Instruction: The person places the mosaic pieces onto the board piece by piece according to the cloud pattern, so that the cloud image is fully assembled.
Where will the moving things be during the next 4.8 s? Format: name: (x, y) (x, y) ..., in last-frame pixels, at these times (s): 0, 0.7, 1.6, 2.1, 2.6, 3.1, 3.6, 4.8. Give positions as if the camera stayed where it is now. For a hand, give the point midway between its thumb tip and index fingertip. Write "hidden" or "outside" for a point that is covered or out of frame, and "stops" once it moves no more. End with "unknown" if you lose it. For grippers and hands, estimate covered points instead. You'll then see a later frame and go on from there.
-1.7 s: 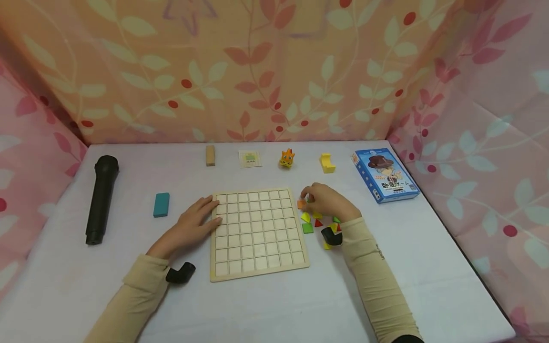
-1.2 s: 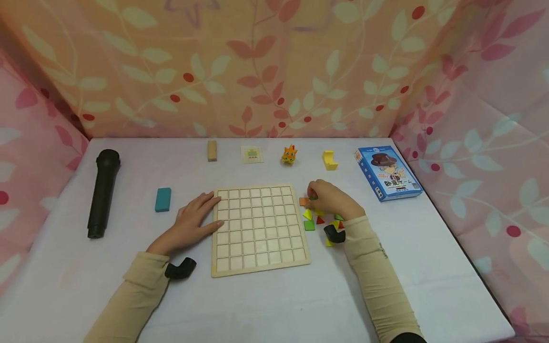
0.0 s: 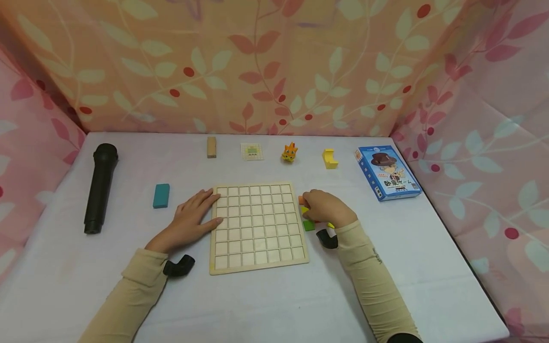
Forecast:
yellow quarter-circle tile: (305, 210) (261, 197) (244, 201) stops
orange square tile: (302, 200) (302, 200) (302, 200) (302, 200) (302, 200) (302, 200) (303, 198) (258, 198)
left hand: (218, 207) (218, 208) (219, 204) (229, 197) (227, 197) unknown
right hand: (305, 214) (260, 198) (243, 202) (256, 199) (312, 197) (303, 201) (300, 199) (255, 200)

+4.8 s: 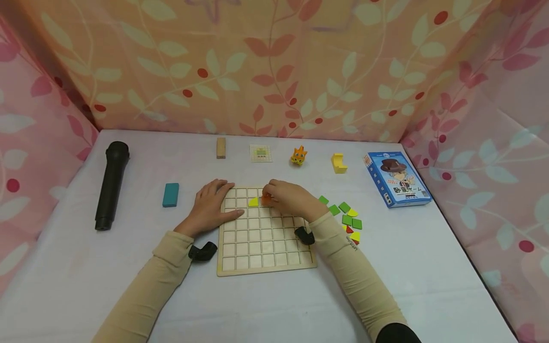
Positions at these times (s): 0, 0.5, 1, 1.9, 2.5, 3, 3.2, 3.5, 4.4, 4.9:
yellow quarter-circle tile: hidden hidden hidden (326, 212) (311, 202) (279, 198) (276, 199) stops
right hand: (264, 202) (261, 204) (266, 200) (324, 218) (308, 205) (277, 200) (272, 201) (271, 201) (275, 197) (341, 198)

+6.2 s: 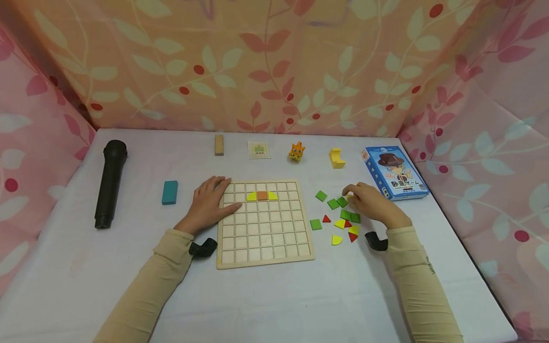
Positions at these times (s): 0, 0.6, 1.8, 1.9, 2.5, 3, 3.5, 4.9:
yellow quarter-circle tile: hidden (315, 197) (284, 204) stops
yellow quarter-circle tile: (341, 224) (341, 224) (341, 224) (341, 224) (341, 224) (341, 224) (340, 222) (316, 213)
right hand: (345, 200) (314, 198) (284, 203) (284, 203) (283, 207) (319, 190) (340, 225) (314, 212)

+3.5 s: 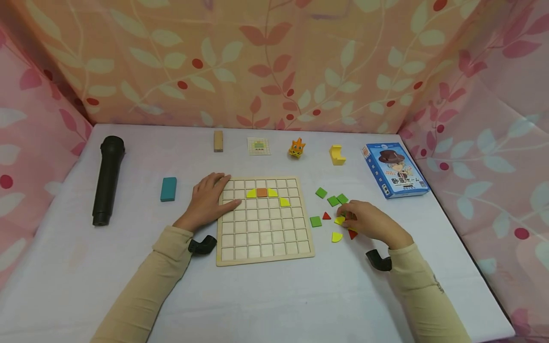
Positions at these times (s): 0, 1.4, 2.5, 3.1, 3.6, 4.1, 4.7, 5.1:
yellow quarter-circle tile: (340, 220) (316, 210) (286, 212) stops
yellow quarter-circle tile: (355, 227) (355, 227) (355, 227) (355, 227) (355, 227) (353, 225) (355, 227) (326, 207)
right hand: (340, 223) (315, 210) (287, 212) (285, 212) (337, 208) (355, 228) (358, 227) (327, 209)

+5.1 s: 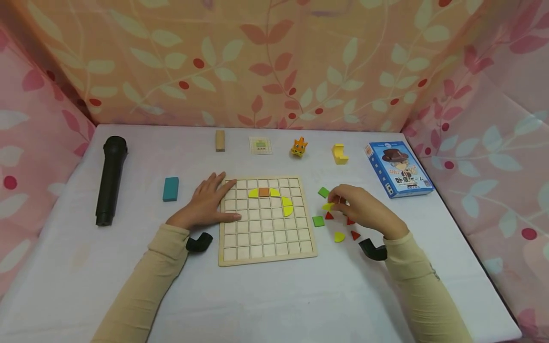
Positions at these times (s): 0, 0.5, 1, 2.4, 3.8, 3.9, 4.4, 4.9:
yellow quarter-circle tile: (329, 207) (258, 199) (242, 202) stops
yellow quarter-circle tile: (340, 237) hidden hidden hidden (337, 237) (334, 234) (299, 216) (253, 211)
right hand: (329, 209) (260, 196) (241, 197) (256, 197) (336, 239) (335, 237) (299, 216) (252, 210)

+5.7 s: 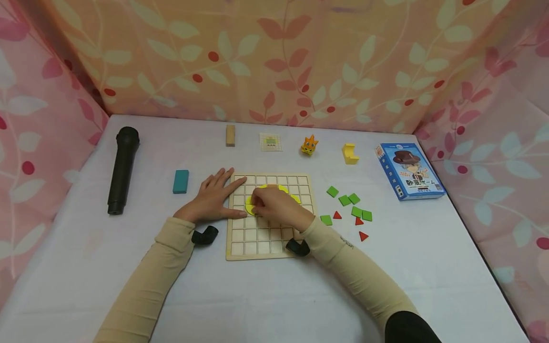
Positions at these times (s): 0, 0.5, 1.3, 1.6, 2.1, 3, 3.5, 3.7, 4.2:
green square tile: (333, 191) (333, 191) (333, 191) (333, 191) (333, 191) (274, 196) (263, 200) stops
right hand: (251, 209) (250, 210) (307, 186) (337, 190) (333, 194) (272, 198) (264, 202) (263, 203) (285, 196)

